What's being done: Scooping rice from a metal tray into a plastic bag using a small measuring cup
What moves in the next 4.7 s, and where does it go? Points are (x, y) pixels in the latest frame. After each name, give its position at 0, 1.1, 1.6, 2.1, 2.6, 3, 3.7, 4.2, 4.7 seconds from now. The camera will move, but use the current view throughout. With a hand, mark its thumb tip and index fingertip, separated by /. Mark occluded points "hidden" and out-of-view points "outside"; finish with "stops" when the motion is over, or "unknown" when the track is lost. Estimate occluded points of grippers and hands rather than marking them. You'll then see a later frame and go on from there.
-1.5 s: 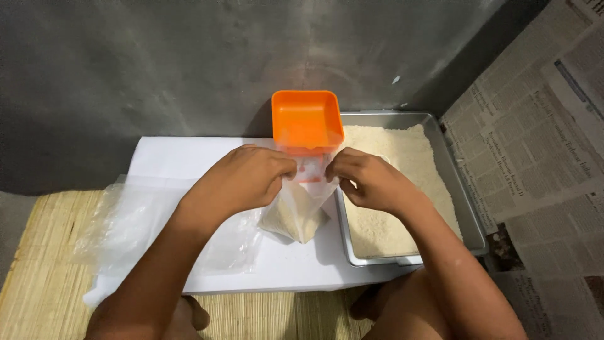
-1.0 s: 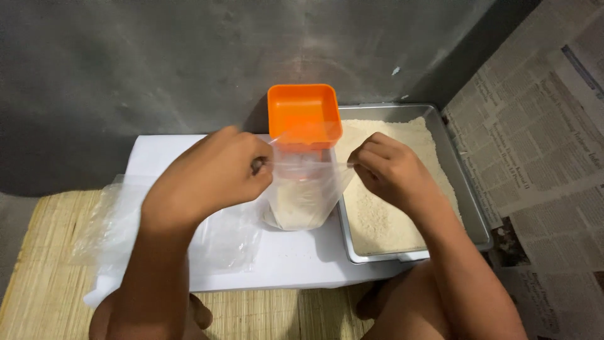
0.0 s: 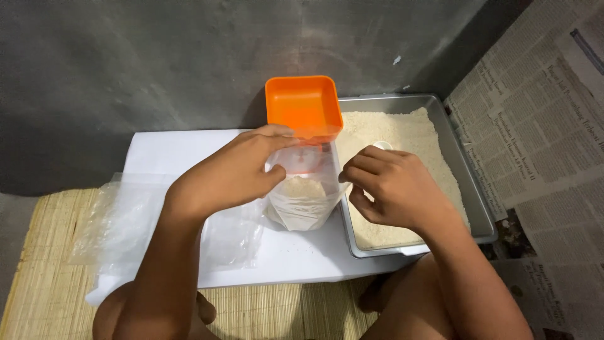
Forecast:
clear plastic bag with rice: (303, 189) (304, 188) (305, 186) (307, 186) (305, 182) (306, 181) (305, 178) stops
small white measuring cup: (382, 146) (382, 146) (382, 146) (390, 158) (403, 138) (419, 143) (410, 144) (422, 134) (428, 134)
left hand: (272, 171)/(300, 146) (254, 180)/(291, 143) (256, 182)/(290, 140) (265, 178)/(284, 141) (271, 170)/(290, 145) (272, 166)/(288, 138) (273, 161)/(286, 131) (274, 163)/(287, 129) (274, 161)/(288, 126)
right hand: (363, 184)/(349, 178) (363, 173)/(373, 185) (400, 152)/(400, 144) (400, 177)/(406, 169) (420, 146)/(419, 131) (443, 151)/(433, 137) (417, 142)/(422, 153) (449, 137)/(444, 138) (440, 138)/(442, 147)

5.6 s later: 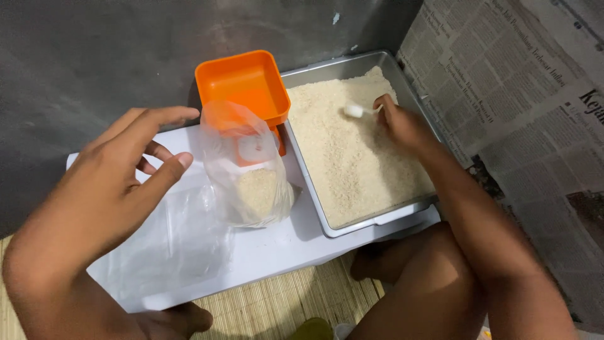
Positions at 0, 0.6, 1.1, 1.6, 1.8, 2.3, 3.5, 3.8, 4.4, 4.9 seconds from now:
small white measuring cup: (359, 111) (376, 92) (363, 116) (365, 117) (359, 121) (362, 101) (360, 87) (359, 122) (356, 100) (344, 78)
left hand: (180, 163)/(190, 121) (171, 160)/(181, 114) (168, 161)/(175, 116) (188, 162)/(207, 134) (211, 168)/(226, 132) (211, 162)/(214, 119) (393, 265)/(412, 240) (347, 208)/(352, 177) (347, 208)/(350, 184) (347, 221)/(358, 195)
right hand: (380, 116)/(377, 108) (395, 114)/(395, 94) (379, 130)/(375, 112) (378, 132)/(378, 119) (372, 130)/(375, 118) (375, 116)/(380, 102) (380, 102)/(378, 93) (381, 131)/(373, 120) (370, 109)/(372, 100) (360, 89)/(367, 82)

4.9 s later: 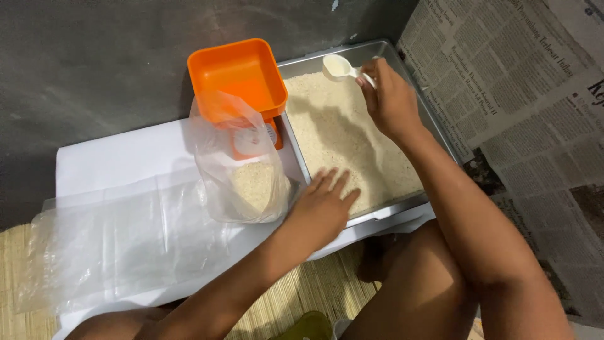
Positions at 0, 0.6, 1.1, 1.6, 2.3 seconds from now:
small white measuring cup: (343, 68) (249, 92) (237, 107) (240, 113) (256, 86)
left hand: (344, 215)/(356, 189) (187, 132)/(164, 159) (192, 147)/(164, 180) (181, 143)/(153, 174) (166, 137)/(144, 167)
right hand: (358, 79)/(366, 72) (280, 101)/(286, 89) (270, 107)/(276, 105) (271, 131)/(276, 120) (282, 109)/(288, 97)

